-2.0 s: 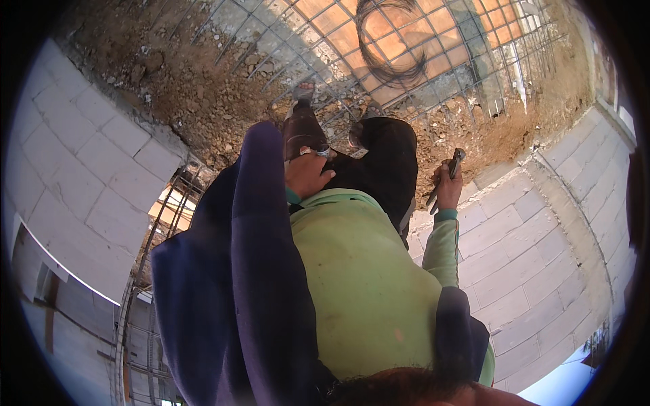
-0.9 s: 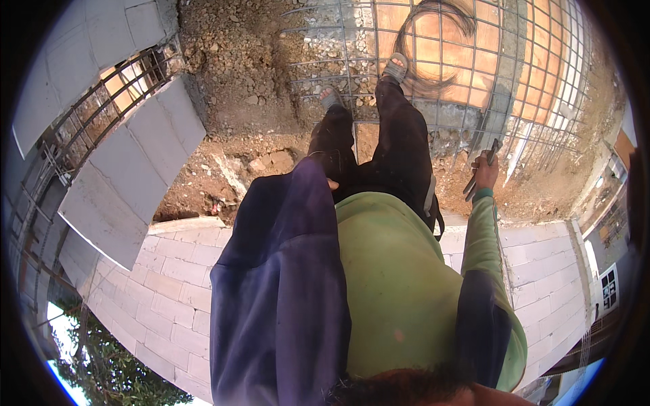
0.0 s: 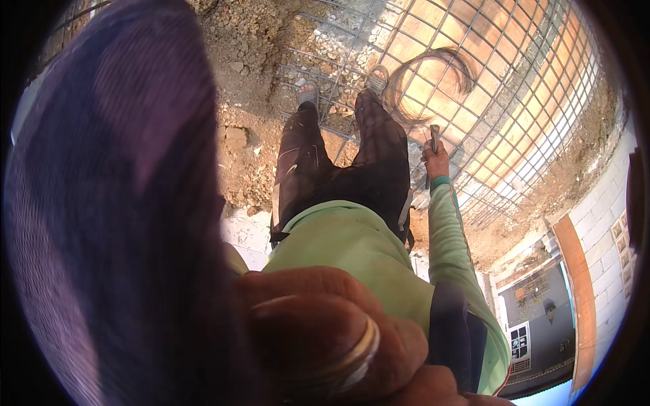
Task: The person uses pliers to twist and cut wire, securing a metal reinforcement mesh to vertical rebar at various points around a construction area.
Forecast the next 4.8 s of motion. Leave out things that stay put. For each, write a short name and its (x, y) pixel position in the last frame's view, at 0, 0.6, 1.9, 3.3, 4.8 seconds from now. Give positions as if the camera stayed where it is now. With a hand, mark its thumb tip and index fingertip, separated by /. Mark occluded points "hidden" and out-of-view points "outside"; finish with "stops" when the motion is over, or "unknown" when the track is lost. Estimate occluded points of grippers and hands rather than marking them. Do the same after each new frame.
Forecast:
metal pliers with black and yellow handles: (433, 152) hidden (410, 102) stops
left hand: (316, 192)/(314, 185) (336, 164)/(335, 159) (357, 39)/(360, 24) (366, 43)/(366, 34) (373, 36)/(372, 30)
right hand: (428, 146)/(427, 145) (446, 135)/(448, 138) (432, 108)/(436, 106) (398, 33)/(397, 34) (427, 95)/(430, 92)

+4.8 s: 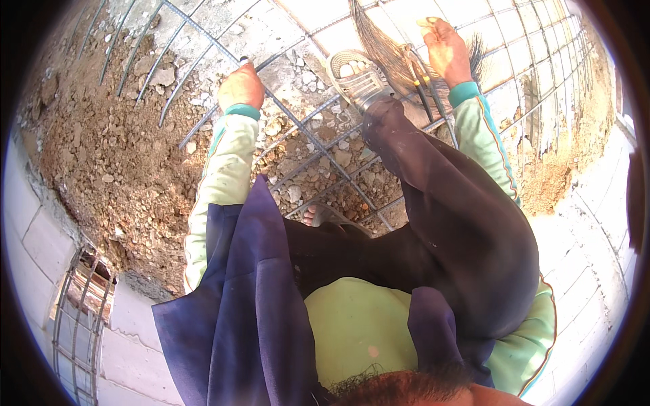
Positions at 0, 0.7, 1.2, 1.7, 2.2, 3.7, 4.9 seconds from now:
metal pliers with black and yellow handles: (420, 79) (431, 54) (281, 45) (252, 54) (248, 38) (292, 54) (297, 52)
left hand: (256, 80)/(246, 77) (215, 123)/(223, 110) (186, 132)/(179, 106) (175, 144)/(158, 104) (176, 151)/(161, 109) (106, 174)/(104, 149) (101, 209)/(101, 184)
right hand: (415, 34)/(411, 24) (428, 63)/(428, 55) (315, 38)/(281, 26) (280, 40)/(234, 48) (266, 42)/(255, 37) (313, 54)/(303, 32) (294, 37)/(316, 43)

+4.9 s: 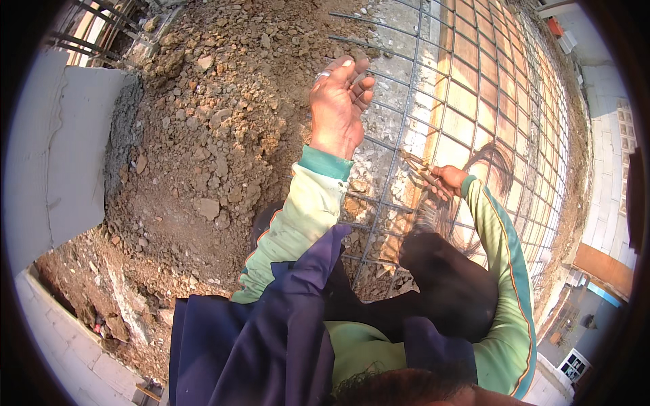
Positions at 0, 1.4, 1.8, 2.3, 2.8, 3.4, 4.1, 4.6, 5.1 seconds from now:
metal pliers with black and yellow handles: (425, 173) (418, 172) (416, 163) (405, 158) (447, 172) (432, 167) stops
short piece of thin tie wire: hidden hidden hidden (405, 147) (408, 139) (421, 141) (406, 102) (398, 113) (387, 127)
left hand: (353, 63)/(353, 58) (364, 81)/(369, 82) (384, 102)/(383, 103) (410, 151)/(407, 156) (406, 139)/(411, 138) (406, 140)/(407, 135) (369, 127)/(360, 118) (383, 116)/(378, 116) (393, 112)/(386, 117)
right hand: (435, 167)/(436, 179) (425, 183)/(424, 185) (426, 179)/(432, 173) (414, 184)/(408, 171) (464, 192)/(465, 182) (445, 140)/(439, 138) (421, 101)/(418, 99) (414, 111)/(410, 110) (387, 153)/(384, 143)

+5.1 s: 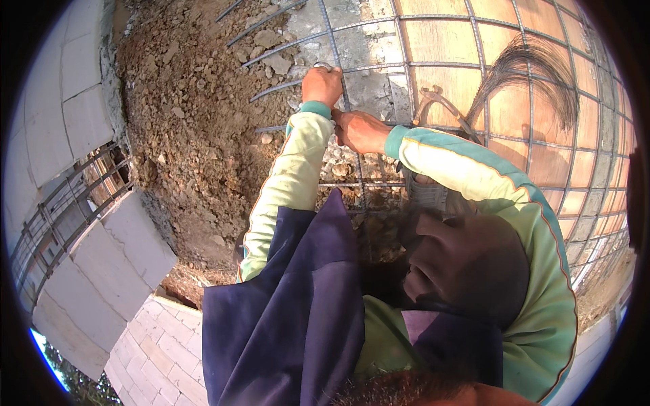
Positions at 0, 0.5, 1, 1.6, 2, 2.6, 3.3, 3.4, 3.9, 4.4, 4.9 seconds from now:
metal pliers with black and yellow handles: (437, 107) (437, 107) (422, 118) (399, 141) (388, 116) (385, 68) (362, 71) (374, 67) (390, 49) (384, 65) (386, 78)
short piece of thin tie wire: (337, 96) (345, 77) hidden hidden hidden hidden hidden hidden hidden hidden hidden
left hand: (341, 70)/(340, 77) (337, 77)/(331, 80) (318, 124)/(319, 114) (343, 177)/(351, 155) (356, 181)/(362, 156) (363, 191)/(371, 186) (386, 187)/(380, 178) (390, 194)/(387, 186) (310, 188)/(311, 178) (212, 183)/(188, 176) (219, 181)/(191, 173)
right hand: (341, 134)/(337, 121) (402, 105)/(414, 77) (422, 110)/(425, 109) (398, 100)/(386, 100) (378, 112)/(381, 99) (399, 82)/(405, 82) (366, 91)/(385, 70) (385, 90)/(401, 69) (397, 66)/(401, 47) (400, 75)/(397, 53) (384, 65)/(398, 80)

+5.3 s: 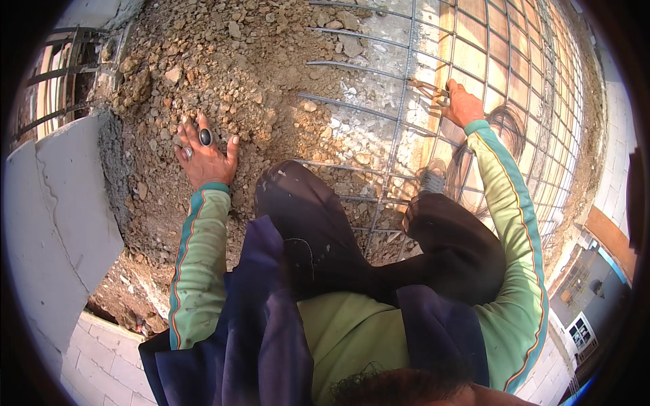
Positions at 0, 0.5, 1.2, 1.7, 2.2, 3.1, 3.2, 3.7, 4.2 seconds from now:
metal pliers with black and yellow handles: (435, 94) (440, 97) (445, 76) (442, 99) (439, 87) (440, 105) (436, 97) (441, 99) (444, 144)
left hand: (234, 135)/(201, 113) (240, 135)/(206, 115) (250, 127)/(214, 106) (246, 134)/(212, 111) (238, 134)/(205, 113) (235, 134)/(204, 112) unknown
right hand: (443, 106)/(450, 94) (443, 98)/(441, 101) (458, 76)/(457, 64) (444, 105)/(448, 104) (450, 87)/(455, 84) (442, 115)/(449, 112) (444, 110)/(453, 98) (447, 109)/(444, 106) (458, 165)/(454, 162)

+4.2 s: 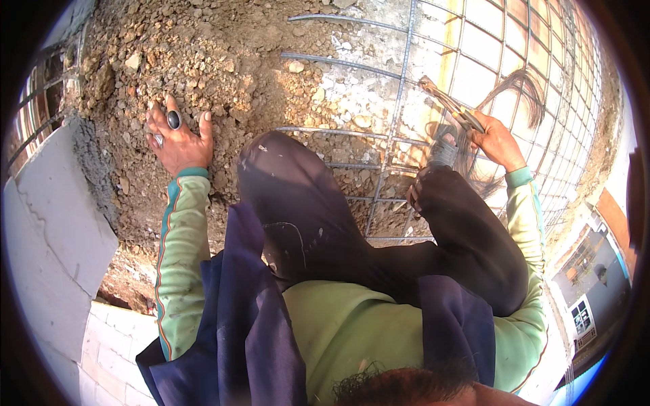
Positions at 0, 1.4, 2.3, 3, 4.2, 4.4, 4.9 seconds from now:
metal pliers with black and yellow handles: (455, 109) (418, 119) (514, 132) (508, 145) stops
short piece of thin tie wire: hidden (389, 87) (404, 100) (418, 96) (397, 31) (399, 30) (389, 36)
left hand: (205, 111)/(169, 94) (394, 92)/(389, 91) (404, 96)/(407, 100) (407, 68)/(399, 56) (387, 46)/(376, 36) (383, 39)/(376, 38) (386, 27)/(379, 28)
right hand: (471, 134)/(466, 129) (422, 137)/(407, 112) (504, 125)/(508, 128) (440, 109)/(424, 101) (409, 21)/(408, 21) (410, 19)/(410, 21) (396, 60)/(384, 45)

